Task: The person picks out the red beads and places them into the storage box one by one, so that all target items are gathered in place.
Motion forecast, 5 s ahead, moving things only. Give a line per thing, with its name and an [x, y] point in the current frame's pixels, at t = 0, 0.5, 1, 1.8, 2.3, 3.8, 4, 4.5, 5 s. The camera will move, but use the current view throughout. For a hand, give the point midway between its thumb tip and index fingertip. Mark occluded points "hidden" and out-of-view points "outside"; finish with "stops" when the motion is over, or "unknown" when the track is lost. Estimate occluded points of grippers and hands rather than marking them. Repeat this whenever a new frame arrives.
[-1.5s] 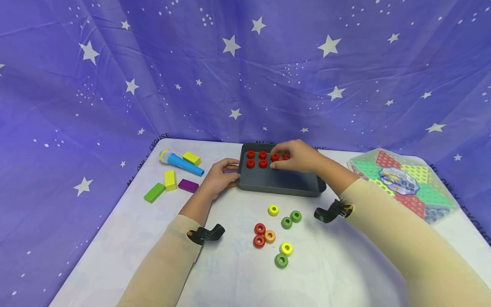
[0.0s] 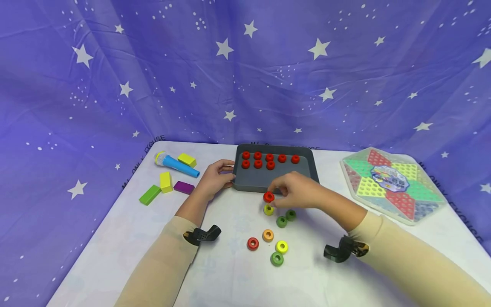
red ring bead: [269, 197] [284, 166] [283, 167] [282, 168] hidden [282, 169] stops
red ring bead: [252, 244] [252, 244] [252, 244] [252, 244] [252, 244] [262, 223] [272, 201] [290, 168] [295, 165]
right hand: [272, 203] [288, 170] [286, 168] [286, 168] [273, 184] [263, 229] [273, 207] [290, 173] [297, 168]

